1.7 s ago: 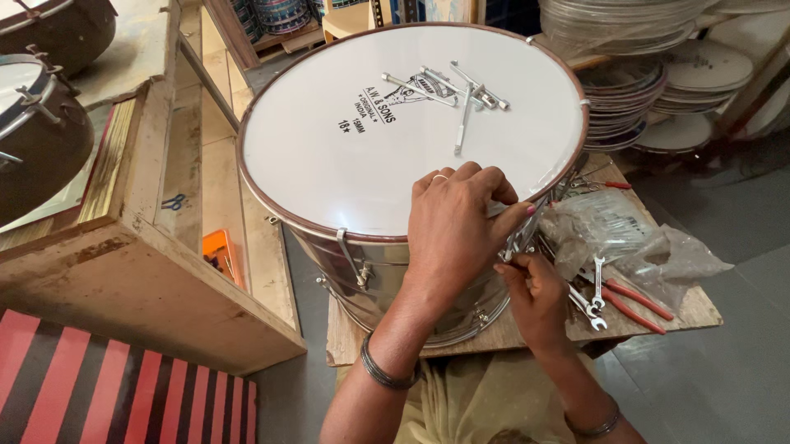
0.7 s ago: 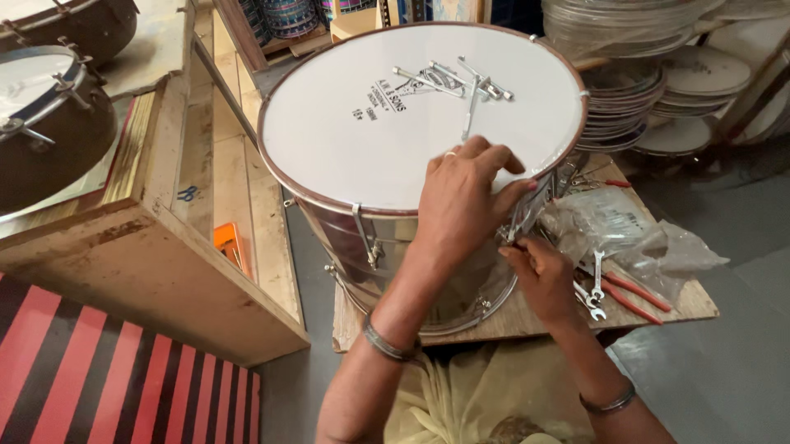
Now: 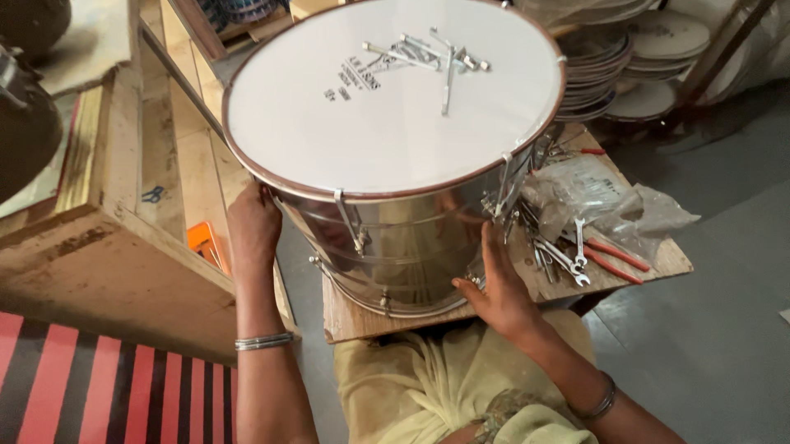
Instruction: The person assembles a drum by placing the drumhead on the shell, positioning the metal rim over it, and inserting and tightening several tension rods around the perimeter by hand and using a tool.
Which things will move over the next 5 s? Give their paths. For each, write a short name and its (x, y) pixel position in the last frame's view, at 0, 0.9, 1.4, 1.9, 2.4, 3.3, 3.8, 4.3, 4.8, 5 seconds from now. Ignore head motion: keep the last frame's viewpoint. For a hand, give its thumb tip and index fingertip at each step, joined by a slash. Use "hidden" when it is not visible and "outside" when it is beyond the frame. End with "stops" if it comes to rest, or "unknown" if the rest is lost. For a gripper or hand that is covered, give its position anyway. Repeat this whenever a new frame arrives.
steel drum with white drumhead: (395, 148) (397, 147) (418, 135) (410, 142) (412, 140) (419, 146) stops
hooked metal tension rod: hidden hidden hidden hidden hidden hidden (451, 120) (445, 134) stops
left hand: (264, 186)/(267, 189) (297, 221)/(290, 237) (387, 236)/(379, 243) (426, 246)/(408, 260) (370, 200)/(350, 161) (377, 201)/(365, 181) (383, 200)/(362, 176) (413, 201)/(407, 182) (404, 204)/(394, 180) (348, 203)/(332, 175)
right hand: (458, 282)/(491, 223) (492, 250)/(513, 187) (529, 192)/(538, 140) (536, 164)/(529, 159) (551, 9)/outside (501, 52)/(496, 42) (442, 170)/(443, 139) (477, 193)/(471, 166) (483, 195)/(475, 165) (489, 200)/(480, 169)

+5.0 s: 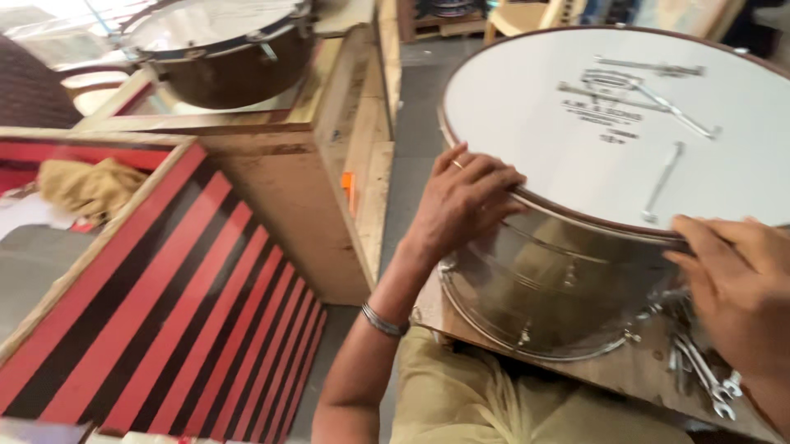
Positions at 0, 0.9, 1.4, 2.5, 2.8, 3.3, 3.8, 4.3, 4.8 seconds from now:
hooked metal tension rod: (663, 181) (663, 181) (661, 173) (628, 92) (611, 86) (607, 90) (606, 88) (619, 77) (600, 85)
small metal nut: (648, 217) (648, 217) (648, 217) (676, 125) (641, 149) (639, 148) (642, 131) (647, 133) (636, 138)
left hand: (522, 206)/(521, 177) (472, 180)/(468, 148) (477, 149)/(472, 138) (631, 100)/(639, 72) (621, 98)/(620, 94) (620, 98)/(610, 100) (618, 98)/(613, 75) (628, 98)/(624, 86) (614, 92)/(605, 89)
right hand: (668, 255)/(676, 222) (680, 256)/(688, 230) (677, 150)/(667, 128) (665, 116)/(645, 118) (621, 150)/(613, 146) (614, 157)/(618, 144) (621, 142)/(616, 151) (623, 140)/(617, 154) (617, 144)/(607, 158)

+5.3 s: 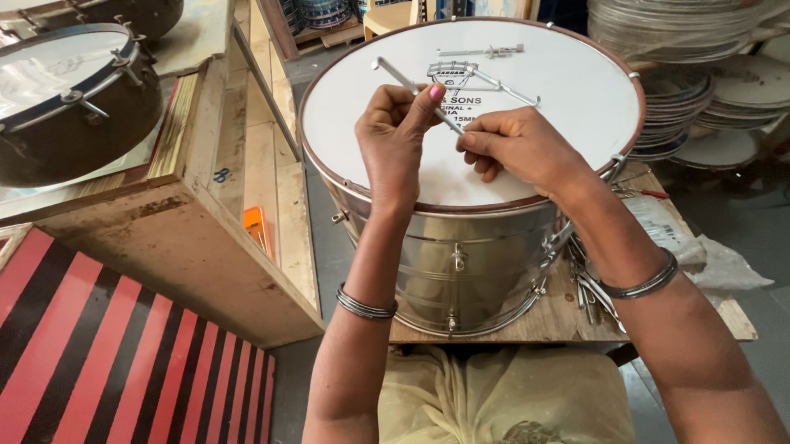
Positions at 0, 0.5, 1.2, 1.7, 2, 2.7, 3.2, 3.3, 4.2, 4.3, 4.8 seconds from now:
hooked metal tension rod: (420, 95) (425, 94) (421, 107) (426, 104) (369, 65) (285, 205) (302, 192) (303, 192) (313, 192) stops
small metal nut: (463, 134) (463, 138) (463, 143) (464, 146) (466, 147) (460, 152) (462, 154) (462, 155) (462, 157) (461, 157) (464, 140)
left hand: (432, 86)/(430, 88) (427, 84)/(418, 85) (425, 85)/(416, 90) (438, 91)/(436, 90) (380, 51)/(376, 62) (300, 204)/(292, 185) (310, 191)/(305, 172) (312, 189)/(307, 171) (326, 190)/(325, 180) (326, 190)/(326, 188) (331, 205)/(330, 196)
right hand: (465, 138)/(461, 151) (460, 144)/(459, 154) (459, 148)/(467, 141) (459, 155)/(464, 145) (453, 162)/(474, 148) (452, 165)/(460, 151) (457, 166)/(463, 152) (455, 167)/(463, 154) (453, 169)/(460, 157) (453, 169)/(460, 157) (452, 152)/(462, 139)

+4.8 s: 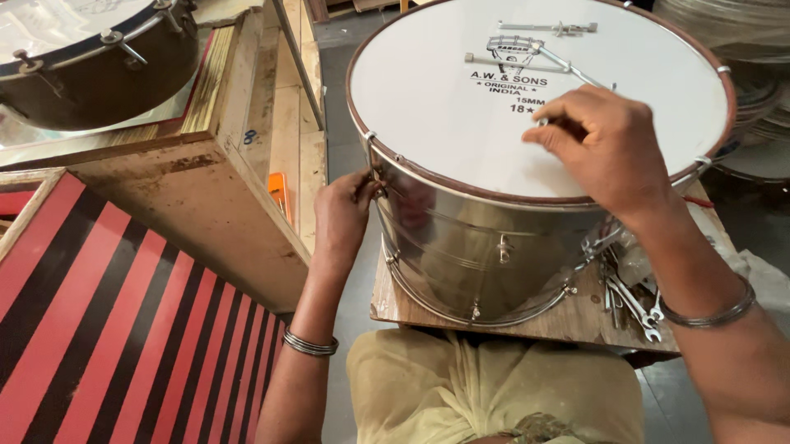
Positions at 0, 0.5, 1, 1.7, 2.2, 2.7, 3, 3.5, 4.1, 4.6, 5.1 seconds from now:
steel drum with white drumhead: (528, 148) (528, 148) (528, 148) (536, 150) (535, 153) (539, 153) (543, 154) (512, 157) (514, 148) (530, 154) (530, 154)
hooked metal tension rod: (374, 166) (377, 166) (382, 165) (398, 173) (418, 188) (423, 187) (423, 187) (423, 187) (423, 187) (489, 224) (488, 230)
small metal nut: (543, 122) (523, 200) (509, 257) (537, 261) hidden hidden hidden hidden hidden (587, 277) (468, 277)
left hand: (375, 180)/(374, 171) (375, 195)/(372, 189) (381, 195)/(375, 196) (397, 207)/(391, 203) (412, 222)/(405, 215) (361, 156)/(359, 140) (371, 150)/(382, 137) (355, 162)/(364, 156) (364, 190)/(365, 178) (476, 208)/(472, 184) (490, 200)/(486, 184)
right hand: (525, 135)/(538, 121) (598, 263)/(586, 248) (508, 269)/(508, 260) (534, 267)/(542, 256) (582, 271)/(580, 256) (701, 207)/(694, 202) (690, 210)/(681, 203) (670, 201)/(661, 199) (673, 139)/(663, 143) (609, 279)/(598, 264) (480, 281)/(469, 277)

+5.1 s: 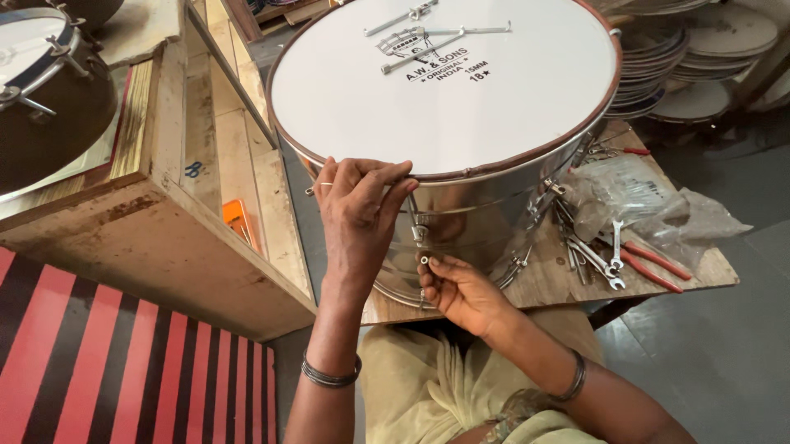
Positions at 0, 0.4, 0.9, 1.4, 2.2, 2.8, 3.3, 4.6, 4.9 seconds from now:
hooked metal tension rod: (413, 211) (411, 212) (407, 212) (408, 213) (409, 213) (409, 213) (410, 213) (396, 228) (392, 228)
small metal nut: (425, 260) (423, 246) stops
right hand: (436, 262)/(425, 260) (432, 246)/(419, 249) (429, 246)/(416, 252) (432, 249)/(417, 259) (433, 241)/(420, 264) (432, 249)/(428, 245) (431, 248)/(418, 255) (433, 240)/(421, 246) (430, 245)/(419, 246)

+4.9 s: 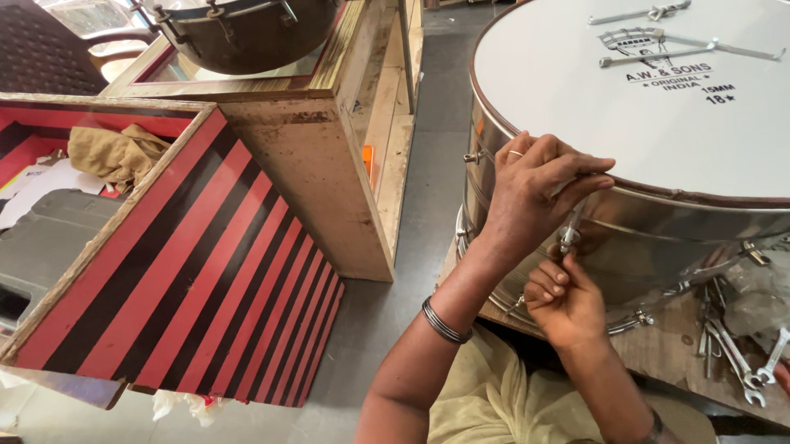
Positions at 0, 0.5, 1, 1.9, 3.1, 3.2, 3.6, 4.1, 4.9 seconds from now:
hooked metal tension rod: (576, 215) (574, 211) (579, 210) (600, 214) (596, 210) (593, 210) (601, 209) stops
left hand: (608, 183)/(609, 161) (600, 181)/(602, 160) (590, 179)/(591, 161) (616, 192)/(620, 166) (610, 189)/(613, 164) (612, 190)/(614, 163) (612, 190)/(615, 165) stops
right hand: (570, 253)/(558, 248) (576, 250)/(554, 247) (568, 253)/(553, 253) (570, 261)/(549, 269) (569, 265)/(552, 256) (590, 264)/(572, 255) (565, 253)/(550, 248) (572, 254)/(559, 261) (567, 257)/(558, 256)

